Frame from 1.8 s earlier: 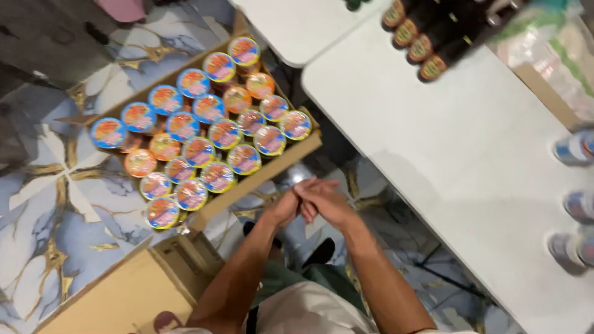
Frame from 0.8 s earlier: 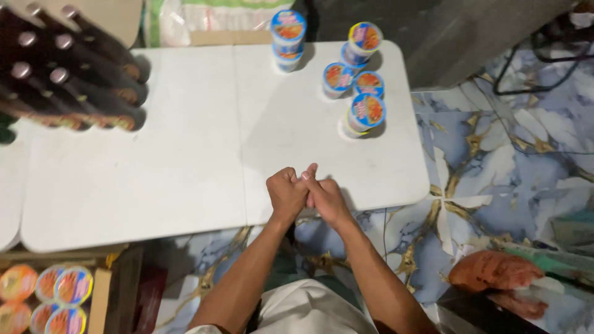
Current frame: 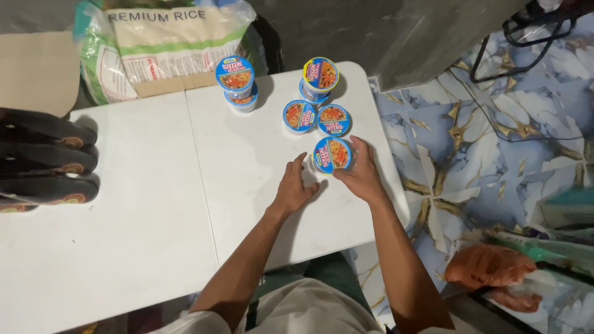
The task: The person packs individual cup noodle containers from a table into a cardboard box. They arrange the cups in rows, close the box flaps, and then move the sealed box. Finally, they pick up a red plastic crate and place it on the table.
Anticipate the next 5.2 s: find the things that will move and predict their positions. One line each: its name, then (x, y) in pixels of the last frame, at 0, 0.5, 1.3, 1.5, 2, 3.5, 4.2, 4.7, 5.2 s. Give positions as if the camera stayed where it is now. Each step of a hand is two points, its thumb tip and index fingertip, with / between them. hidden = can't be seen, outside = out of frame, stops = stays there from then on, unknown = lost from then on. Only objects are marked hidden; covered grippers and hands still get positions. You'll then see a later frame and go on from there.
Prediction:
blue-lidded noodle cup: (332, 155) (317, 171) (216, 236) (169, 289) outside outside outside outside outside
yellow-rimmed noodle cup: (316, 165) (277, 198) (192, 270) (153, 320) outside outside outside outside outside
left hand: (317, 187)/(304, 155) (328, 193)/(311, 158) (196, 307)/(139, 306) outside outside outside outside outside outside
right hand: (335, 172)/(353, 137) (314, 191)/(325, 147) (214, 287)/(186, 243) outside/(122, 316) outside outside outside outside outside

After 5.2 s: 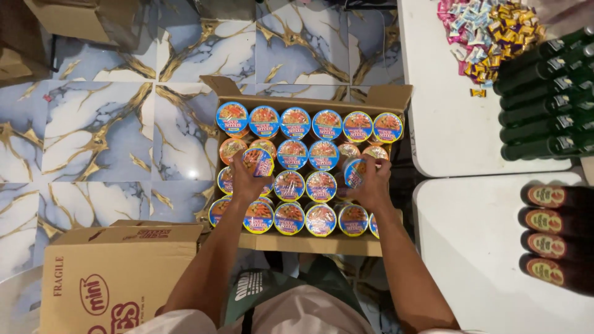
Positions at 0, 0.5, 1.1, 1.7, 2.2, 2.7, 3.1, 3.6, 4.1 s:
blue-lidded noodle cup: (354, 173) (349, 159) (349, 160) (346, 159) (352, 143) stops
yellow-rimmed noodle cup: (257, 163) (259, 150) (256, 149) (255, 148) (268, 147) stops
left hand: (273, 178)/(242, 151) (267, 169)/(239, 128) (261, 168)/(233, 132) (268, 164)/(234, 139) (273, 196)/(252, 183) (384, 316)/(393, 280) outside outside outside
right hand: (344, 193)/(362, 156) (342, 172)/(353, 142) (339, 169)/(365, 147) (336, 172)/(363, 146) (344, 199)/(369, 188) (399, 271)/(364, 250) outside outside outside

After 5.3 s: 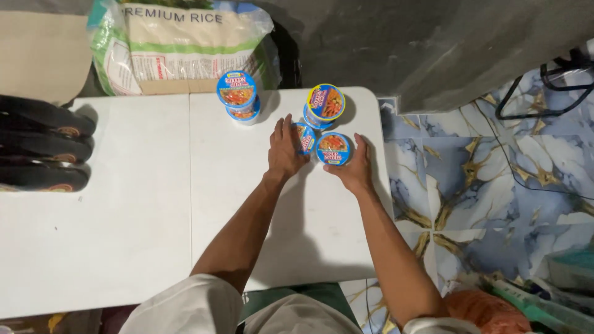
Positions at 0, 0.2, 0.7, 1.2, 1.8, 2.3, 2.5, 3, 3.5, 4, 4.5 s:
blue-lidded noodle cup: (302, 138) (299, 143) (223, 204) (122, 330) outside outside outside outside outside outside outside
blue-lidded noodle cup: (333, 149) (328, 152) (258, 189) (141, 292) outside outside outside outside outside outside outside
left hand: (308, 159)/(288, 118) (308, 162)/(288, 124) (228, 236)/(194, 200) outside outside outside outside outside outside outside outside
right hand: (325, 168)/(358, 135) (317, 173)/(343, 136) (245, 225)/(252, 179) outside/(99, 312) outside outside outside outside outside outside outside

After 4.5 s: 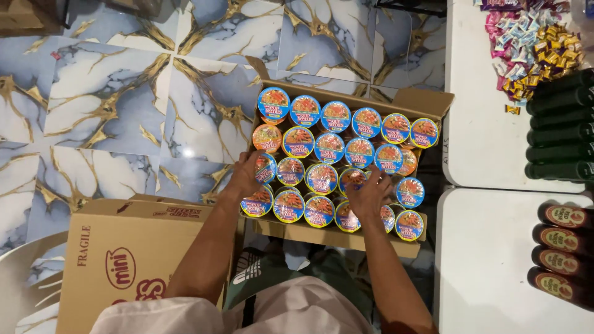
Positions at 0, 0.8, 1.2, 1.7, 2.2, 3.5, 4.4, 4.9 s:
left hand: (261, 189)/(262, 150) (268, 182)/(258, 144) (264, 166)/(245, 144) (330, 214)/(331, 191) (441, 284)/(443, 265) outside outside outside
right hand: (349, 186)/(372, 167) (281, 188)/(286, 165) (282, 188)/(288, 166) (343, 214)/(350, 197) (450, 307)/(465, 288) outside outside outside

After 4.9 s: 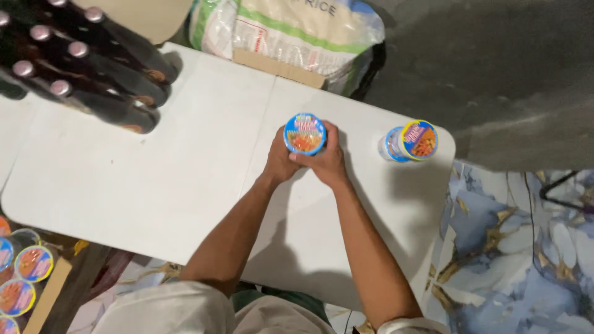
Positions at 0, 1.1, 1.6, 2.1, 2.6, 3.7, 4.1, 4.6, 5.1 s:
blue-lidded noodle cup: (304, 135) outside outside outside outside (3, 216) (5, 222) outside outside
left hand: (314, 156)/(298, 125) outside outside outside outside outside outside outside outside
right hand: (292, 156)/(319, 122) outside outside outside outside outside/(18, 198) outside/(9, 207) outside outside

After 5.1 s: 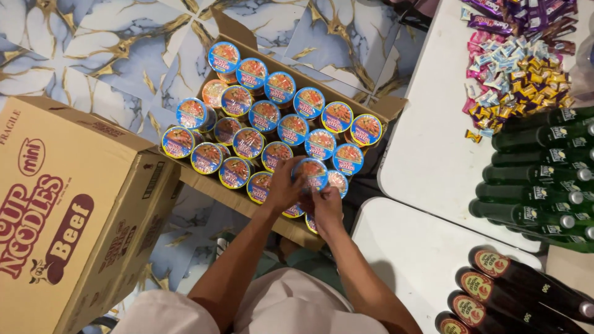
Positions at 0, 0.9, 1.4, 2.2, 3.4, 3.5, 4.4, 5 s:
blue-lidded noodle cup: (310, 175) (305, 176) (290, 186) (290, 186) hidden hidden hidden hidden
left hand: (305, 175)/(302, 157) (295, 185)/(297, 169) (286, 208)/(283, 194) outside outside outside outside outside
right hand: (314, 187)/(319, 188) (314, 201)/(312, 200) (300, 227)/(298, 226) outside outside outside outside outside

